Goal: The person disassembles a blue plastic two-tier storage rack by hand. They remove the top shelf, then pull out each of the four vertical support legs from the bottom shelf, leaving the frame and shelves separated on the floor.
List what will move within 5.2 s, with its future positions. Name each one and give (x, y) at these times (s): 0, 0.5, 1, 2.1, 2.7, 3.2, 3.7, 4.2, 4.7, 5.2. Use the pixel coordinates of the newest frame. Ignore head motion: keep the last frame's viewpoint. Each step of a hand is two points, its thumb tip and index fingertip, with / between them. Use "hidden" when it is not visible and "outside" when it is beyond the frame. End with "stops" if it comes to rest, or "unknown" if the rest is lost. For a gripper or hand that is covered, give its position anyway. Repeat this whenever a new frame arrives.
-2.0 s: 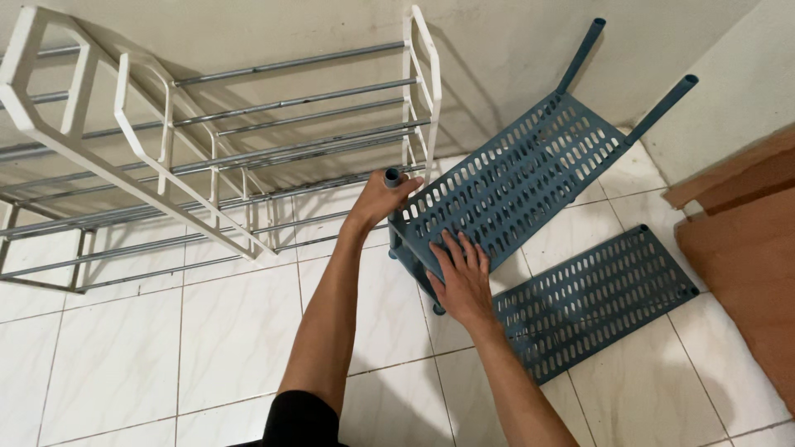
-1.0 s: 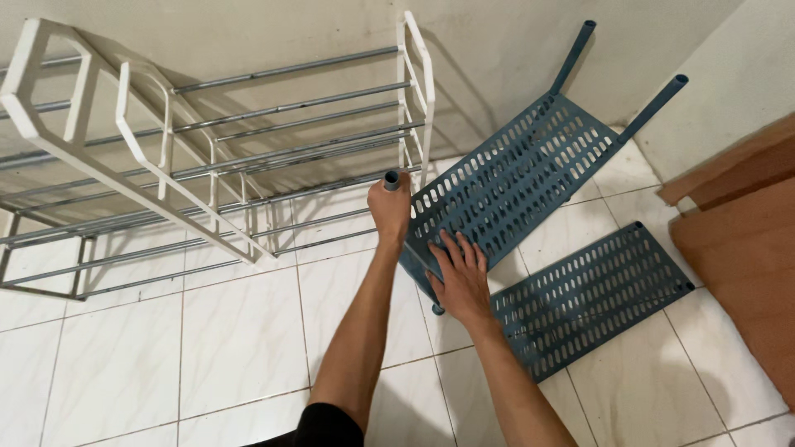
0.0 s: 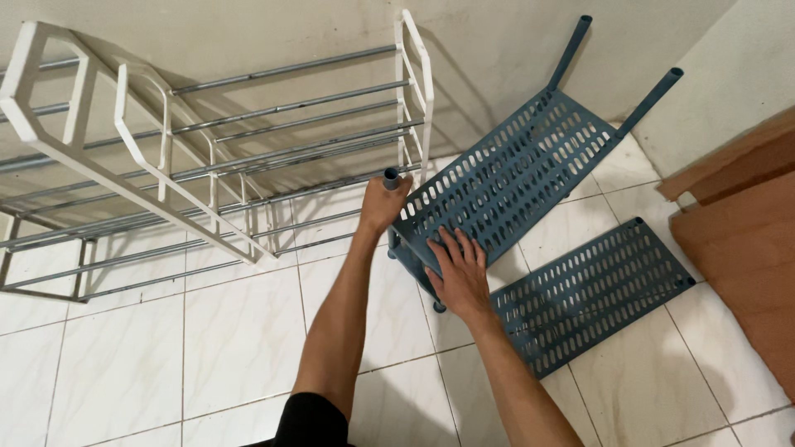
blue perforated plastic rack: (507, 176) (507, 176) (507, 176) (507, 176) (507, 176) (507, 176) (507, 176) (507, 176) (501, 196) (467, 221)
blue plastic tube leg: (393, 195) (390, 192) (390, 192) (374, 197) (400, 248) (476, 321) (489, 352) (489, 347) (490, 340) (490, 340)
left hand: (410, 176)/(401, 198) (414, 181)/(404, 201) (412, 178)/(406, 195) (383, 166)/(390, 187) (399, 228)/(400, 230) (488, 314)/(487, 314) (478, 363)/(474, 353) (418, 297)/(422, 299) (445, 265)/(417, 253) (375, 261)/(359, 256)
right hand: (427, 270)/(431, 241) (428, 268)/(430, 240) (429, 269)/(431, 239) (430, 269)/(432, 239) (443, 258)/(448, 234) (489, 345)/(485, 324) (491, 369)/(498, 359) (498, 367)/(500, 357) (494, 320)/(500, 319) (520, 264)/(522, 245)

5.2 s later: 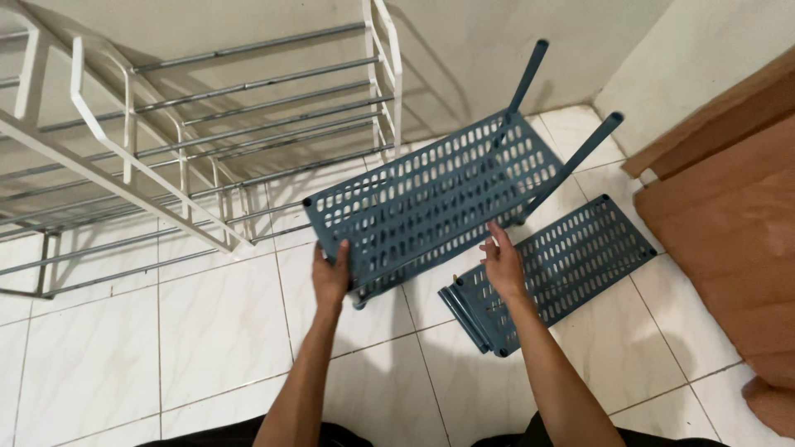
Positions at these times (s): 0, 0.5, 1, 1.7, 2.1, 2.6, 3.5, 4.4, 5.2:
blue perforated plastic rack: (435, 199) (411, 206) (407, 199) stops
blue plastic tube leg: (574, 164) (574, 164) (589, 131) (614, 95) (611, 107) (614, 101) (617, 95) (612, 100) (600, 101)
left hand: (345, 243)/(329, 239) (316, 233)/(281, 222) (487, 223)/(484, 186) (477, 227)/(494, 189) stops
right hand: (488, 239)/(490, 221) (538, 212)/(564, 194) (560, 144)/(579, 138) (561, 123)/(564, 143) (561, 128)/(560, 147) (568, 124)/(561, 138) (580, 119)/(565, 143) (569, 124)/(567, 148) (563, 129)/(570, 146)

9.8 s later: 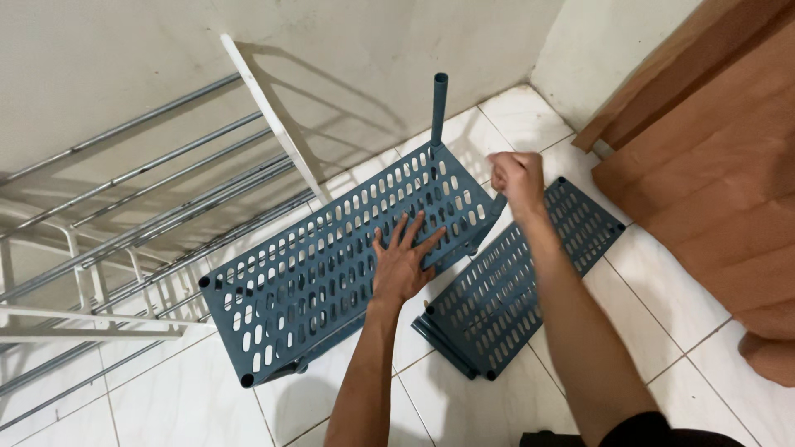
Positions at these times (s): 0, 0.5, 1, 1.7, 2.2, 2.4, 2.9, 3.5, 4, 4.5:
blue plastic tube leg: (507, 189) (522, 184) (528, 222) (460, 322) (446, 348) stops
left hand: (433, 278)/(443, 231) (434, 277)/(442, 230) (446, 260)/(439, 230) (448, 327)/(449, 333) (444, 347)/(433, 344) (446, 351)/(435, 350) (446, 354)/(437, 349) (457, 315)/(456, 313) (424, 240)/(413, 216) (426, 244)/(415, 217)
right hand: (491, 154)/(511, 180) (504, 141)/(517, 176) (569, 184)/(567, 193) (492, 310)/(495, 307) (462, 354)/(463, 351) (462, 354)/(464, 349) (463, 353)/(464, 349) (495, 307)/(496, 301) (476, 241)/(479, 229) (459, 138)/(476, 123)

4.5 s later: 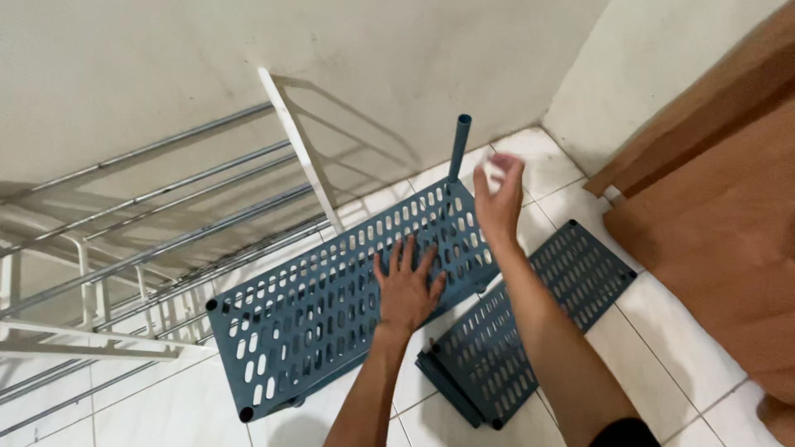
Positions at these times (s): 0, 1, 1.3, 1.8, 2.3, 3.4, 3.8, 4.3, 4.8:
left hand: (442, 274)/(432, 246) (433, 251)/(410, 222) (429, 251)/(403, 218) stops
right hand: (478, 172)/(496, 158) (449, 121)/(452, 140) (450, 126)/(454, 143) (455, 120)/(455, 138) (459, 119)/(458, 139) (451, 120)/(458, 139) (455, 118)/(459, 137) (451, 118)/(454, 139) (450, 122)/(454, 139)

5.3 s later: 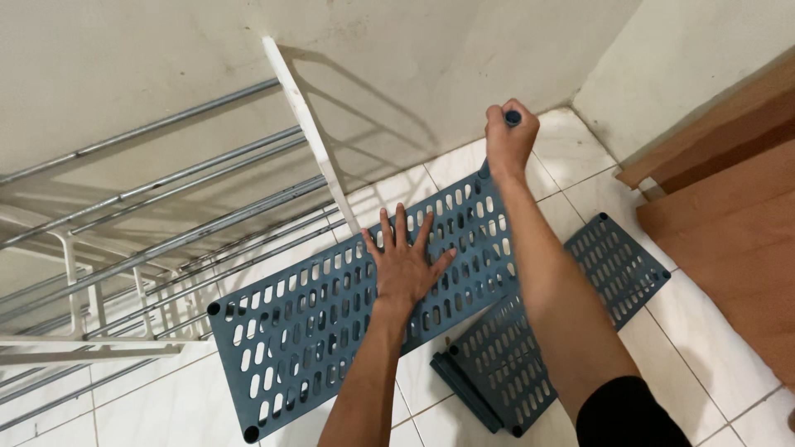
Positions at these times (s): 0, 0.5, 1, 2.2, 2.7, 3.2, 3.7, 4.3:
blue plastic tube leg: (498, 147) (495, 144) (499, 149) (501, 147) (501, 148) (509, 166) (505, 292) (479, 411)
left hand: (456, 252)/(429, 213) (455, 251)/(429, 212) (456, 252)/(429, 213) (454, 252)/(428, 212) (455, 253)/(428, 214) (455, 251)/(429, 211) (458, 288)/(459, 275) (489, 434)/(477, 403)
right hand: (493, 105)/(502, 124) (483, 113)/(494, 128) (487, 120)/(505, 133) (495, 109)/(500, 135) (494, 110)/(500, 131) (522, 129)/(530, 135) (519, 262)/(531, 254) (478, 379)/(477, 365)

